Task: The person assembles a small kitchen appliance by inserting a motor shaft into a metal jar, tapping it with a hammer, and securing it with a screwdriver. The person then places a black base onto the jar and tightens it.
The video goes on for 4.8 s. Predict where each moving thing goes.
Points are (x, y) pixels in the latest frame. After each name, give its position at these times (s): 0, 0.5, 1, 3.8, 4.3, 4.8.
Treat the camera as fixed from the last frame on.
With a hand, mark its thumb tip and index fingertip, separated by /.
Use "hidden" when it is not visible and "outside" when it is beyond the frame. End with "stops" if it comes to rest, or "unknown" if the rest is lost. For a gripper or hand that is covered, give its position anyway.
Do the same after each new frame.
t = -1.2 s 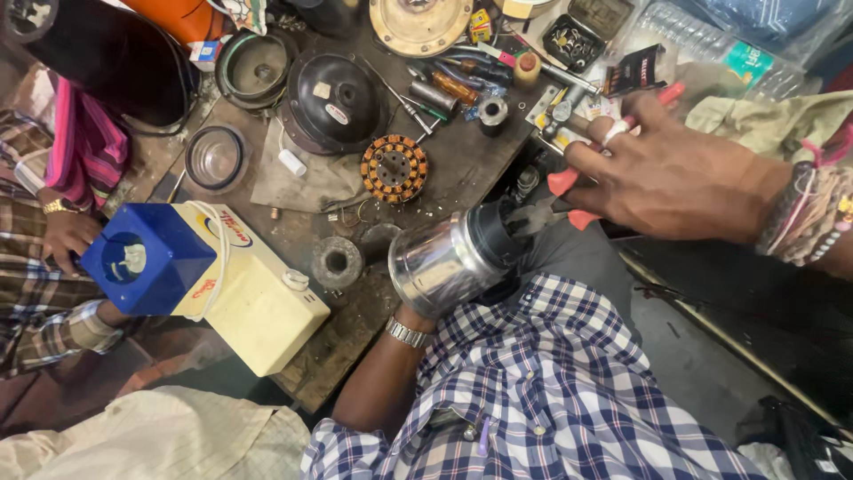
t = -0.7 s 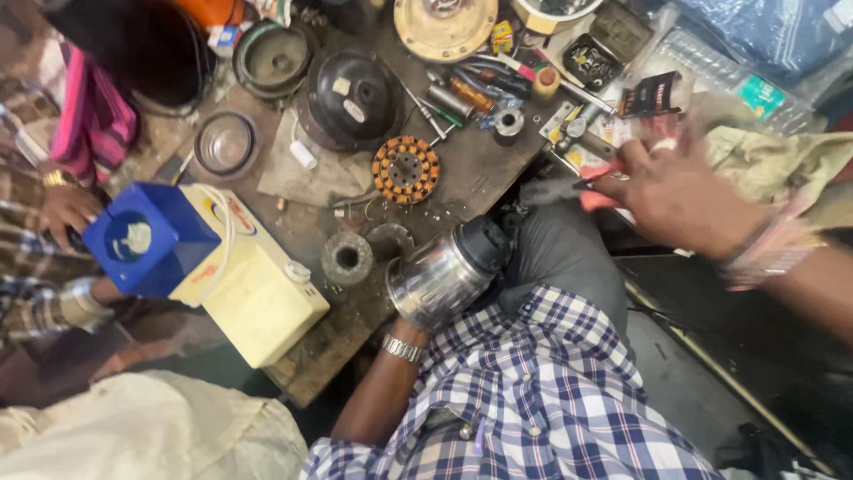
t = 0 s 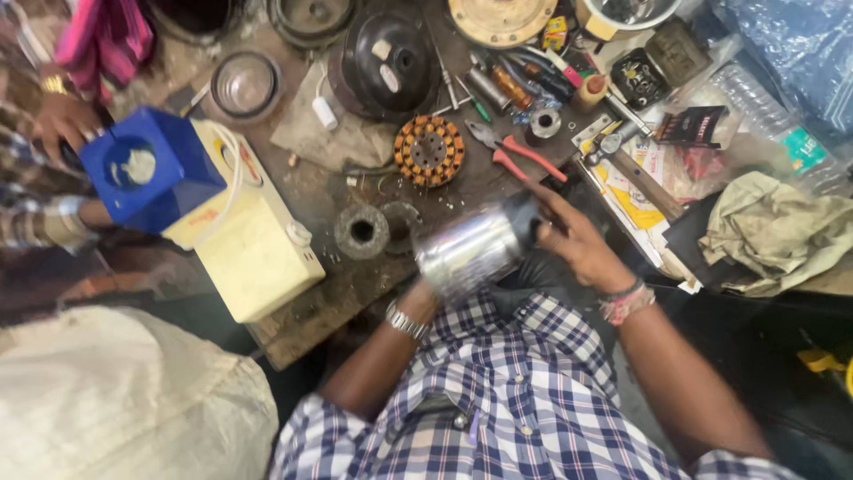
steel mixer jar with black base: (477, 245) (534, 149) (77, 186) hidden hidden hidden
cream and blue mixer base: (213, 213) (213, 213) (213, 213) (213, 213) (227, 223) (226, 218)
right hand: (535, 215)/(531, 180) (636, 178)/(575, 161) (513, 263)/(524, 224) (508, 292)/(501, 275) (517, 272)/(515, 260) (510, 269)/(508, 261)

